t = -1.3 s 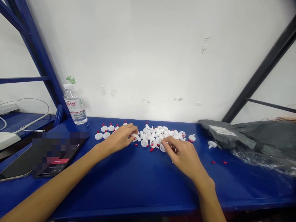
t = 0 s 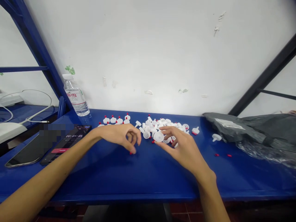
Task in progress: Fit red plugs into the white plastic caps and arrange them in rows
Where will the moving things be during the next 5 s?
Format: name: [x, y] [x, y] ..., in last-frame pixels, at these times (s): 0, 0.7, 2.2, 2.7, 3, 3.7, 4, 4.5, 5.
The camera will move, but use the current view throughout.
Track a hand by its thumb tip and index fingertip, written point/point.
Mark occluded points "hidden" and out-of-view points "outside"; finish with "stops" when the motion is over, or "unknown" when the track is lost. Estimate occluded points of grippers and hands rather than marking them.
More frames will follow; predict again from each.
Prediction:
white plastic cap: [159, 136] [166, 133] [163, 142] [160, 137] [143, 119] [122, 117] [122, 118] hidden hidden
small red plug: [131, 153] [154, 142] [154, 142] [143, 124] [139, 116] hidden hidden hidden hidden
left hand: [137, 154]/[141, 147] [155, 142]/[156, 141] [154, 142]/[154, 144] [155, 134]/[156, 135] [141, 115]/[140, 114] [122, 114]/[124, 114] [125, 111]/[127, 112] [122, 114]/[124, 114] [123, 113]/[125, 114]
right hand: [158, 142]/[161, 135] [165, 137]/[164, 128] [160, 149]/[160, 138] [156, 144]/[159, 133] [162, 135]/[163, 122] [164, 135]/[161, 130] [164, 134]/[161, 132] [165, 135]/[160, 135] [165, 135]/[161, 136]

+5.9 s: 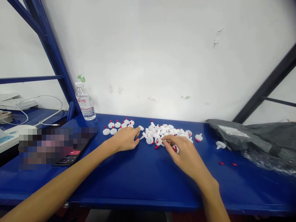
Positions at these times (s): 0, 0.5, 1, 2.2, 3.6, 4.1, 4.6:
white plastic cap: [141, 128] [141, 128] hidden [153, 128] [153, 132] [149, 126] [120, 116]
small red plug: hidden hidden hidden [146, 128] [147, 132] [146, 124] [136, 121]
left hand: [138, 139]/[138, 137] [136, 134]/[136, 135] [139, 131]/[141, 131] [148, 128]/[147, 127] [148, 132]/[148, 132] [146, 123]/[145, 122] [119, 115]/[121, 114]
right hand: [166, 142]/[162, 142] [152, 129]/[145, 125] [141, 129]/[139, 129] [154, 132]/[156, 123] [152, 138]/[150, 129] [150, 133]/[150, 121] [162, 119]/[159, 121]

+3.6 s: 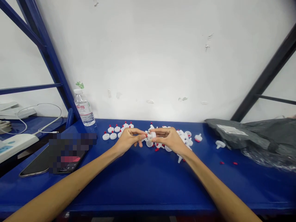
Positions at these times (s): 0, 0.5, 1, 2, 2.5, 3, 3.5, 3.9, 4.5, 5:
white plastic cap: [152, 135] [148, 130] [119, 121] [120, 124] [120, 124] [120, 124] [120, 124] [120, 124] [120, 124] hidden
small red plug: [146, 135] [145, 128] [135, 125] [119, 121] [119, 121] [119, 121] [119, 121] [119, 121] [119, 121] hidden
white plastic cap: hidden hidden hidden [158, 128] [170, 121] [160, 127] [153, 128] [154, 130] [153, 134] [143, 120]
small red plug: hidden hidden hidden hidden [158, 149] [154, 139] [148, 128] [149, 131] [147, 134] [139, 119]
left hand: [147, 135]/[147, 136] [145, 127]/[144, 126] [118, 120]/[120, 118] [147, 140]/[149, 140] [156, 148]/[155, 148] [150, 129]/[149, 130] [148, 129]/[149, 128] [149, 131]/[149, 131] [148, 135]/[148, 135] [139, 118]/[138, 117]
right hand: [152, 141]/[149, 132] [149, 136]/[149, 124] [161, 122]/[158, 124] [159, 128]/[160, 130] [170, 118]/[172, 118] [158, 129]/[157, 123] [156, 131]/[154, 125] [157, 134]/[153, 126] [155, 138]/[151, 129] [156, 126]/[155, 122]

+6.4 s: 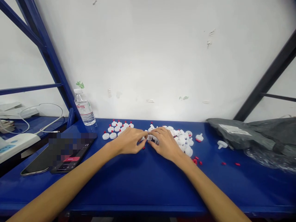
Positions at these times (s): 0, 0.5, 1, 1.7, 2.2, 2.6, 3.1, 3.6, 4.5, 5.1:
white plastic cap: [150, 138] [153, 138] [152, 130] [151, 132] [151, 133] [150, 135] [150, 135] [148, 137] [131, 118] [132, 121]
small red plug: [143, 148] [145, 138] [146, 128] [145, 131] [147, 130] [147, 132] hidden hidden [132, 114] [132, 118]
left hand: [144, 140]/[146, 140] [144, 146]/[145, 149] [147, 127]/[148, 129] [146, 127]/[146, 129] [147, 130]/[148, 129] [147, 131]/[153, 129] [149, 133]/[154, 133] [149, 134]/[154, 134] [133, 117]/[133, 116] [126, 115]/[123, 122]
right hand: [150, 141]/[148, 135] [152, 139]/[148, 136] [154, 130]/[153, 127] [151, 136]/[152, 129] [151, 137]/[153, 130] [150, 139]/[152, 131] [151, 140]/[152, 133] [149, 141]/[151, 133] [160, 123]/[159, 124] [160, 125]/[158, 125]

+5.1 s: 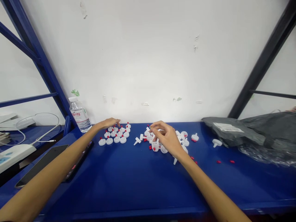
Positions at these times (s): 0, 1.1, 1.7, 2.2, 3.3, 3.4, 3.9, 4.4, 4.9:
left hand: [122, 120]/[120, 127] [107, 146]/[108, 144] [128, 144]/[128, 148] [139, 146]/[136, 152] [150, 152]/[152, 149] [150, 152]/[152, 150] [148, 151]/[150, 151] [146, 151]/[149, 151] [146, 148]/[151, 148]
right hand: [153, 129]/[151, 129] [150, 132]/[149, 132] [154, 127]/[152, 127] [200, 117]/[202, 127] [158, 143]/[158, 139] [156, 149]/[156, 142] [156, 152]/[155, 145] [154, 156]/[153, 148] [155, 153]/[150, 141]

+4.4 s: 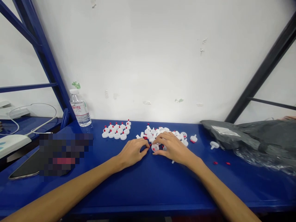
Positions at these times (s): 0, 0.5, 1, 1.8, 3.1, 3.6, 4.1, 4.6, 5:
white plastic cap: [156, 147] [156, 142] [156, 141] [154, 144] [152, 141] [134, 130] [123, 124] stops
small red plug: [148, 147] [150, 145] [146, 138] [147, 144] [148, 136] [133, 126] [123, 120] stops
left hand: [147, 149]/[150, 150] [147, 146]/[151, 146] [146, 138]/[146, 139] [147, 142]/[149, 143] [149, 137]/[148, 136] [123, 115]/[124, 114] [124, 120]/[125, 118] [144, 146]/[145, 148] [144, 149]/[139, 153]
right hand: [155, 154]/[154, 146] [156, 151]/[151, 139] [154, 146]/[152, 137] [153, 150]/[151, 140] [152, 150]/[152, 135] [162, 135]/[159, 130] [162, 135]/[157, 131] [168, 131]/[163, 131] [167, 133]/[169, 141]

